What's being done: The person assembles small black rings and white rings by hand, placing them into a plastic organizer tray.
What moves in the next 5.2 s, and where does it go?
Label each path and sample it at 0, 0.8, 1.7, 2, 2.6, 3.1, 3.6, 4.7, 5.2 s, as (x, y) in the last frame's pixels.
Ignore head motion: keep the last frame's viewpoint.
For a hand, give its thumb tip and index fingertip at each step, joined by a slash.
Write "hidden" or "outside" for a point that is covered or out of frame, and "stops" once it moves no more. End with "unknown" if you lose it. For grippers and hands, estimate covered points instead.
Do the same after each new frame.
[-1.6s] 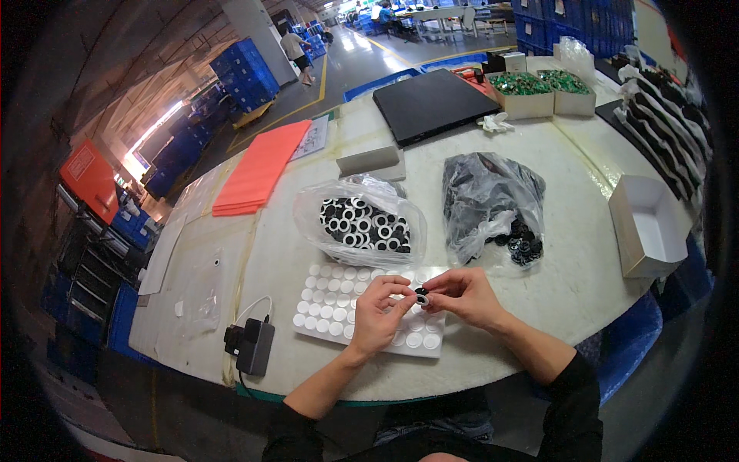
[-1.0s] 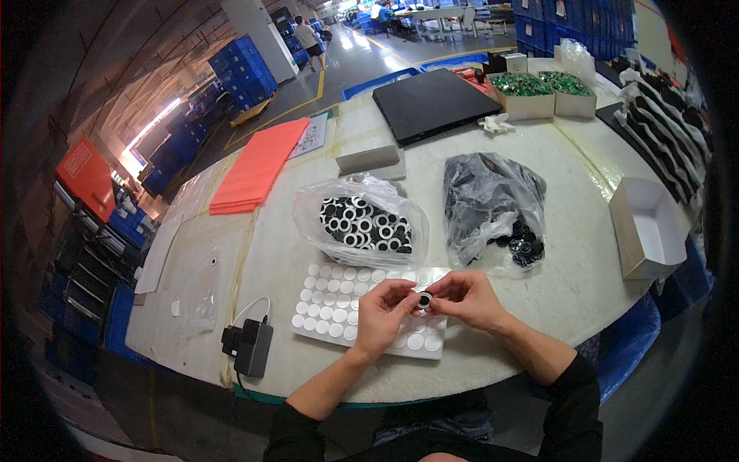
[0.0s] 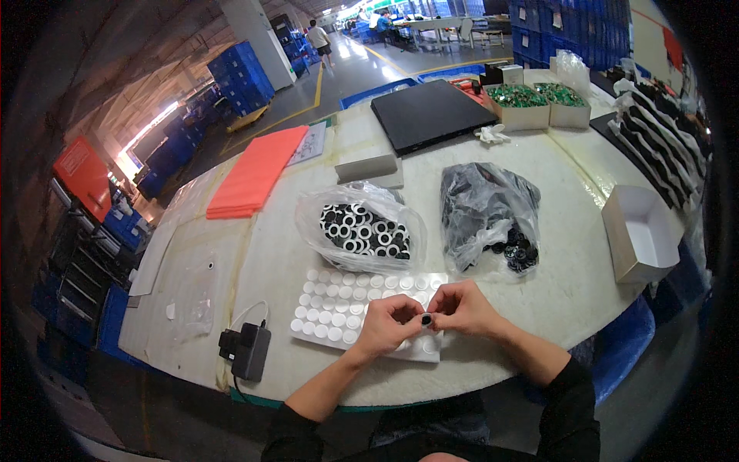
small white ring: hidden hidden hidden hidden hidden hidden hidden (384, 306) (417, 310)
left hand: (424, 317)/(422, 315) (422, 325)/(425, 318) (337, 223)/(342, 217) (335, 296)/(333, 291) (338, 341)/(338, 331) (331, 345)/(336, 335) (336, 342)/(335, 335) (377, 301)/(380, 297) (412, 308)/(412, 302)
right hand: (429, 321)/(432, 314) (429, 320)/(432, 306) (513, 264)/(515, 258) (516, 266)/(518, 257) (506, 258)/(513, 249) (513, 245)/(519, 240) (429, 310)/(427, 306) (426, 301)/(424, 302) (427, 303)/(422, 304)

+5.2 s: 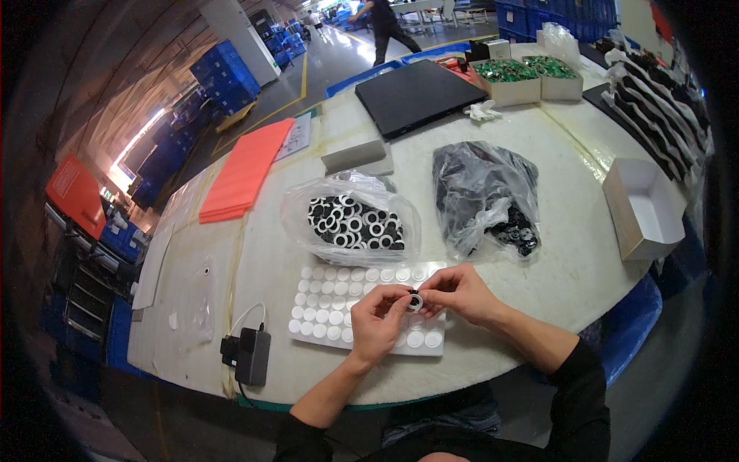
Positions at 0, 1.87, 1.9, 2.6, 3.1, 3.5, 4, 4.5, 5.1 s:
small black round part: hidden hidden hidden hidden hidden hidden (491, 227) (426, 287) (423, 285)
left hand: (410, 300)/(409, 293) (416, 310)/(415, 293) (415, 308)/(413, 291) (412, 297)/(412, 287) (415, 292)/(419, 277) (334, 217)/(338, 214) (334, 318)/(330, 310) (342, 326)/(336, 323) (333, 291)/(337, 290)
right hand: (424, 294)/(419, 295) (426, 308)/(423, 301) (427, 306)/(422, 300) (422, 306)/(416, 293) (435, 293)/(431, 291) (505, 232)/(511, 228) (497, 229)/(501, 225) (431, 290)/(428, 279) (429, 288)/(426, 282)

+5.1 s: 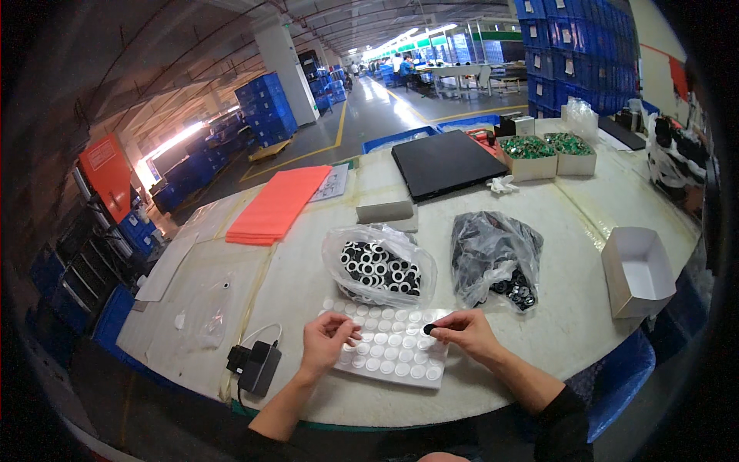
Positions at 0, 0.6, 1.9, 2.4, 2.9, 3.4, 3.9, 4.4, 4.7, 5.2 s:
small black round part: (430, 329) (428, 327) (434, 335) (434, 353) (444, 339) (407, 288) hidden hidden hidden hidden
small white ring: (356, 333) (427, 327) (434, 335) (434, 352) (443, 338) hidden hidden hidden hidden hidden
left hand: (350, 323)/(353, 324) (421, 328)/(421, 321) (428, 340)/(431, 331) (427, 351)/(435, 344) (439, 343)/(444, 331) (400, 298)/(403, 289) (372, 318)/(376, 307) (322, 344)/(322, 338) (341, 352)/(339, 344) (356, 343)/(354, 341)
right hand: (435, 332)/(432, 327) (438, 328)/(430, 327) (441, 334)/(438, 335) (441, 352)/(443, 353) (448, 336)/(455, 339) (497, 293)/(503, 295) (501, 294)/(505, 292) (506, 283)/(512, 284) (503, 284)/(506, 280) (450, 322)/(446, 317)

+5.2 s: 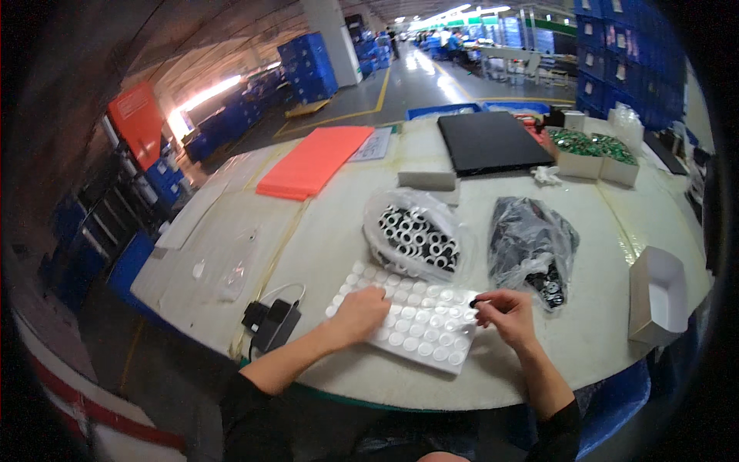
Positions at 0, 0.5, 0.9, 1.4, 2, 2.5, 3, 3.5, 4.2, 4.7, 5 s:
small black round part: (475, 304) (463, 308) (459, 309) (461, 307) (461, 306) (454, 313) (455, 316) (454, 325) stops
small white ring: hidden hidden hidden (372, 302) (452, 315) (451, 313) (456, 314) (455, 324) stops
left hand: (382, 312)/(379, 310) (374, 311)/(373, 308) (380, 307)/(377, 303) (369, 298)/(368, 298) (444, 317)/(445, 308) (449, 312)/(448, 308) (449, 316)/(449, 309) (449, 322)/(450, 314) (452, 323)/(455, 317) stops
right hand: (480, 306)/(477, 300) (469, 308)/(465, 303) (466, 310)/(463, 304) (467, 311)/(465, 304) (467, 312)/(466, 308) (460, 318)/(457, 314) (462, 319)/(458, 317) (462, 326)/(462, 327) (461, 322)/(464, 320) (456, 326)/(459, 327) (458, 325)/(461, 325)

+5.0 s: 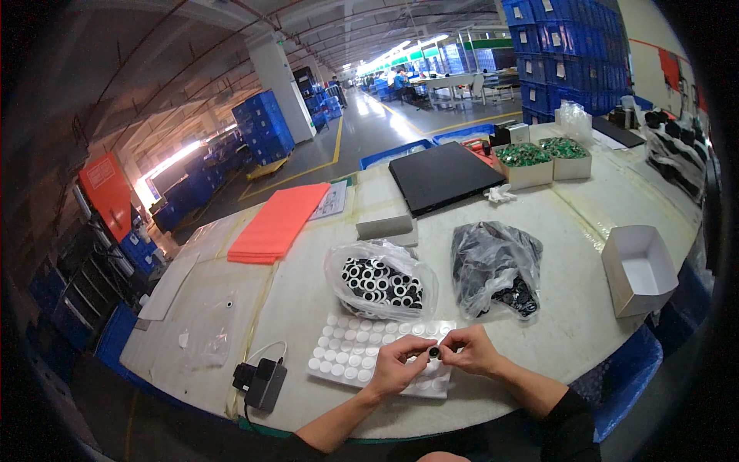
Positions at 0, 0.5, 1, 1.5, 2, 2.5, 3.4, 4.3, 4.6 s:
left hand: (427, 351)/(433, 341) (429, 351)/(434, 341) (430, 359)/(434, 355) (437, 362)/(440, 355) (374, 273)/(374, 271) (394, 340)/(390, 338) (338, 358)/(337, 352) (363, 343)/(360, 341) (365, 340)/(361, 335)
right hand: (438, 353)/(441, 352) (436, 347)/(443, 352) (434, 353)/(440, 362) (438, 355)/(450, 361) (499, 303)/(506, 293) (505, 296)/(507, 293) (446, 331)/(446, 330) (440, 342)/(441, 339) (439, 341)/(440, 338)

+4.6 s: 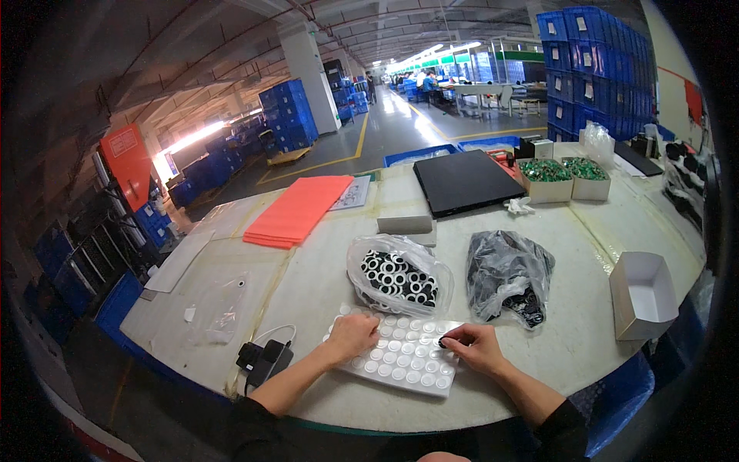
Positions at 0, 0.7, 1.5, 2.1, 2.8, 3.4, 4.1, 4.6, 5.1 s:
small black round part: (443, 343) (449, 332) (443, 343) (443, 363) (440, 364) hidden hidden hidden hidden
small black round part: hidden hidden hidden hidden hidden hidden hidden (510, 300) (452, 336)
small white ring: hidden (427, 338) (442, 343) (443, 363) hidden hidden hidden hidden hidden
left hand: (373, 333)/(370, 329) (422, 337)/(420, 335) (437, 340)/(437, 336) (438, 359)/(444, 353) (433, 361)/(440, 357) (412, 311)/(413, 302) (358, 340)/(359, 336) (377, 324)/(374, 317) (362, 316)/(359, 316)
right hand: (446, 342)/(447, 340) (457, 333)/(454, 332) (450, 346)/(446, 342) (449, 359)/(450, 362) (445, 363)/(448, 364) (537, 307)/(542, 303) (529, 293)/(532, 289) (516, 295)/(517, 292) (458, 340)/(457, 335)

